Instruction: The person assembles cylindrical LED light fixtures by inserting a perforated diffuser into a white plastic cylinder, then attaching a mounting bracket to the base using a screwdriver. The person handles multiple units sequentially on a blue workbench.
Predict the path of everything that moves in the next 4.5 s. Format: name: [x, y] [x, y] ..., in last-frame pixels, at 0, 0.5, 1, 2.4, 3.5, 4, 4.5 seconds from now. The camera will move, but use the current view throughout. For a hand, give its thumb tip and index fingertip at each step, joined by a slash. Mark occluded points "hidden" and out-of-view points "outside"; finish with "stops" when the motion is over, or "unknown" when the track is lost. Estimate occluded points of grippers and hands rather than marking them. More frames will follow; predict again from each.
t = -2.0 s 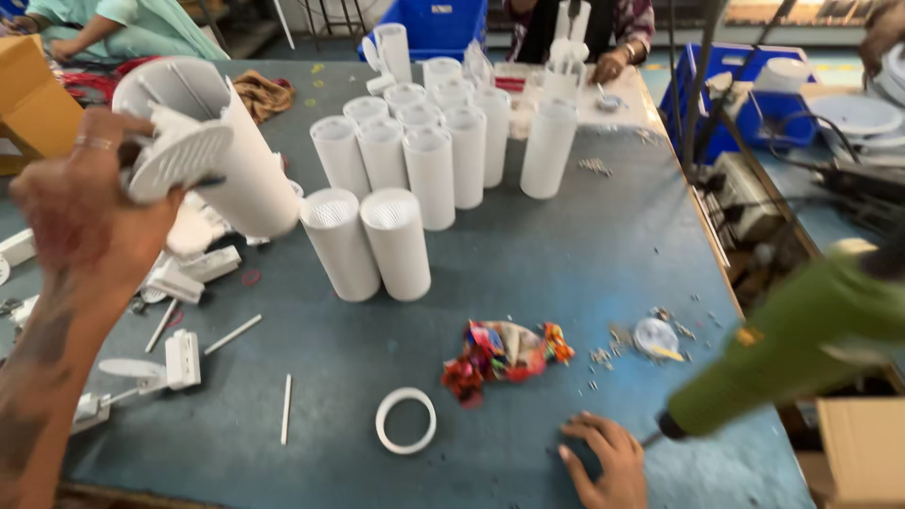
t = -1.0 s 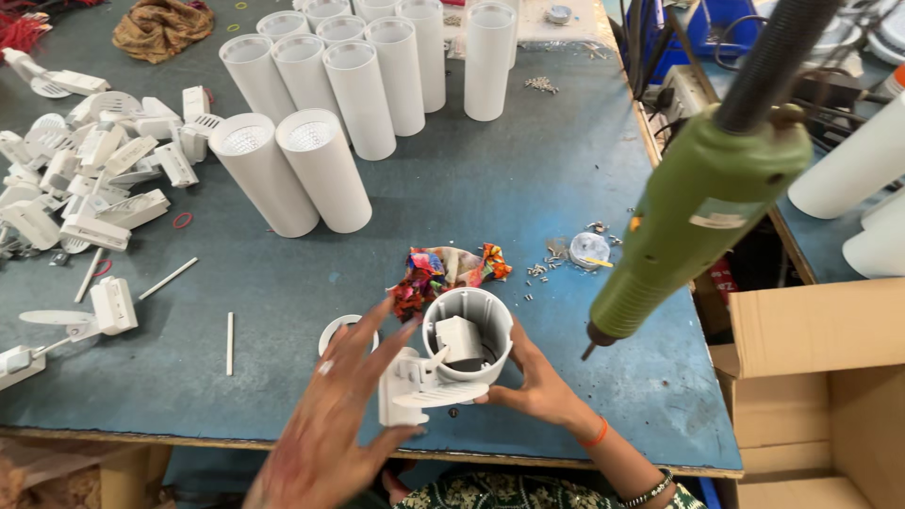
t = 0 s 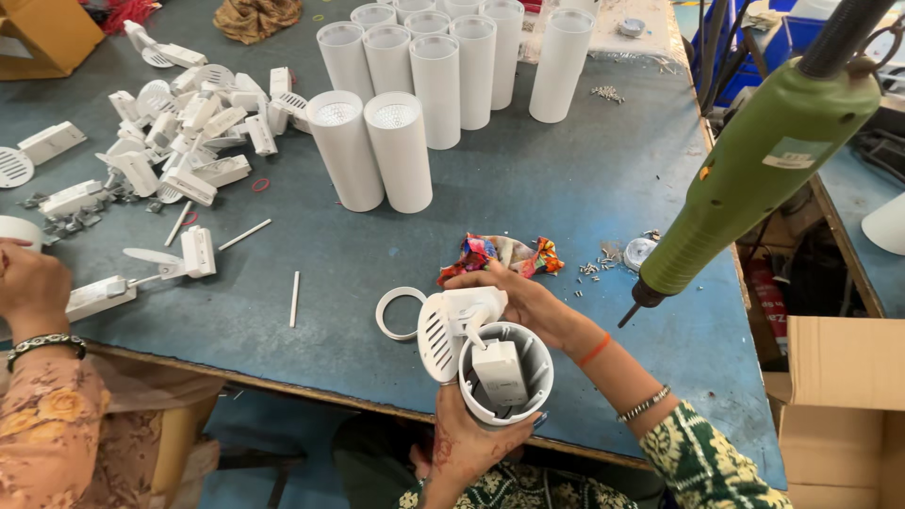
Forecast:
white cylindrical light housing: [505, 375] [506, 374] [500, 377] [536, 374] [535, 385] [545, 377] [551, 380]
white slotted cap with mounting bracket: [452, 328] [474, 298] [524, 339] [549, 382] [542, 395] [546, 383] [554, 387]
left hand: [535, 416]/[490, 358] [540, 413]/[454, 323] [550, 394]/[445, 325] [574, 411]/[520, 349] [562, 418]/[524, 363] [571, 416]/[520, 343] [574, 386]/[529, 367]
right hand: [489, 268]/[449, 287] [500, 275]/[466, 244] [544, 380]/[587, 316] [542, 447]/[594, 436] [554, 378]/[561, 321] [558, 417]/[572, 372] [568, 411]/[569, 387]

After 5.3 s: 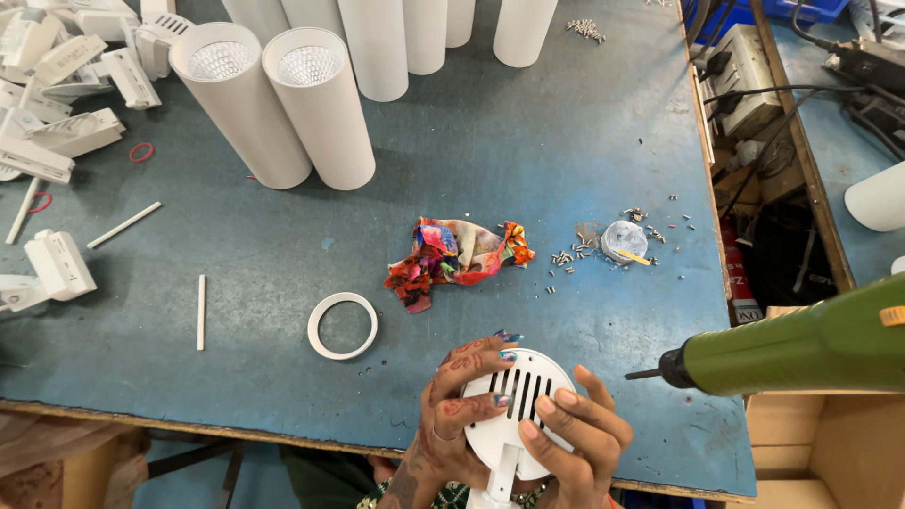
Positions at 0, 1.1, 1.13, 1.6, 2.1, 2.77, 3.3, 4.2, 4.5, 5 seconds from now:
small silver screw: hidden hidden hidden hidden [555, 304] [647, 413] [579, 417] [570, 440] [544, 442] [550, 439]
left hand: [545, 468]/[495, 400] [559, 474]/[494, 416] [547, 469]/[484, 408] [533, 451]/[497, 419] [492, 413]/[489, 401] [544, 451]/[493, 403] [543, 436]/[499, 402] [546, 465]/[508, 402] [546, 448]/[500, 398] [545, 433]/[502, 393]
right hand: [510, 449]/[523, 428] [683, 432]/[760, 411] [679, 408]/[744, 390] [577, 308]/[570, 296] [559, 304]/[558, 299] [654, 422]/[653, 406] [588, 421]/[591, 412] [588, 432]/[584, 430] [569, 452]/[555, 435] [563, 451]/[557, 435]

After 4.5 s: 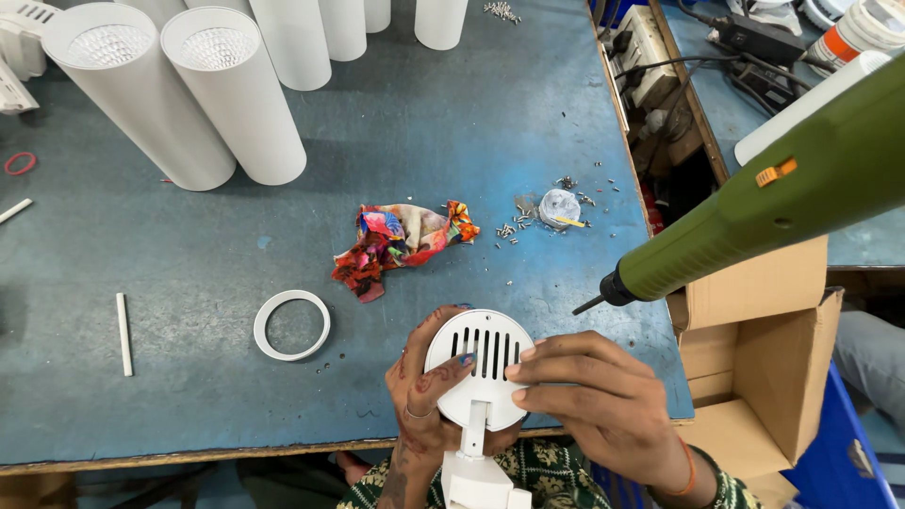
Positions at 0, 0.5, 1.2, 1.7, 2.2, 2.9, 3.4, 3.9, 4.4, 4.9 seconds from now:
white slotted cap with mounting bracket: [479, 387] [482, 384] [481, 385] [482, 384] [482, 384] [482, 376] stops
green electric screwdriver: [778, 191] [778, 191] [778, 191] [778, 191] [778, 191] [886, 268] [901, 395] [884, 451] [883, 394] [877, 396]
small silver screw: [515, 392] [520, 388] [523, 388] [527, 389] [528, 394] [524, 383] stops
left hand: [516, 400]/[468, 359] [513, 386]/[470, 354] [520, 398]/[468, 354] [514, 390]/[468, 353] [517, 396]/[467, 355] [514, 383]/[468, 345] [518, 379]/[468, 344] stops
right hand: [538, 397]/[524, 383] [532, 397]/[525, 382] [553, 409]/[530, 388] [561, 414]/[529, 391] [630, 385]/[676, 406] outside/[826, 240] outside outside outside outside

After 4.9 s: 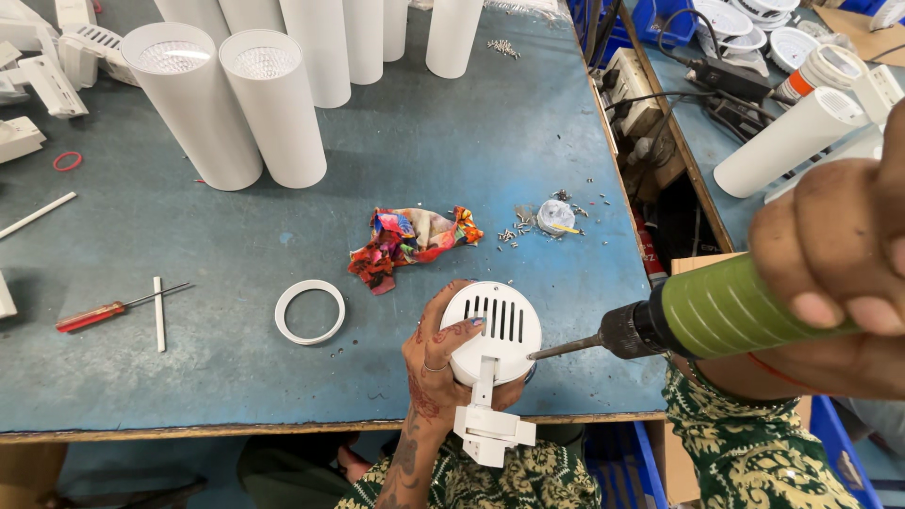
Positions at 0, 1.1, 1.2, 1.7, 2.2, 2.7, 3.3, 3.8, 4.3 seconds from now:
white cylindrical light housing: [488, 342] [492, 341] [491, 341] [479, 346] [449, 346] [459, 340] [469, 331] [457, 323] [461, 327]
white slotted cap with mounting bracket: [489, 351] [493, 351] [493, 351] [473, 347] [433, 320] [442, 317] [455, 307] stops
green electric screwdriver: [792, 297] [756, 245] [802, 237] [863, 122] [767, 154] [740, 152] stops
small silver screw: [529, 356] [531, 359] [531, 358] [506, 372] [411, 349] [421, 345] hidden hidden [423, 328]
small silver screw: hidden hidden hidden hidden hidden hidden [509, 251] [692, 303] [498, 336]
left hand: [524, 362]/[475, 321] [522, 361]/[479, 319] [523, 363]/[480, 319] [503, 386]/[418, 298] [448, 389]/[420, 299] [503, 352]/[404, 306] [504, 348]/[447, 297] [495, 344]/[446, 299] [503, 346]/[454, 312]
right hand: outside [853, 217]/[842, 218] outside/[899, 185] [882, 165]/[765, 124] [760, 197]/[739, 153] [515, 243]/[511, 236] [510, 253]/[506, 248] [692, 298]/[698, 291] [511, 338]/[507, 323]

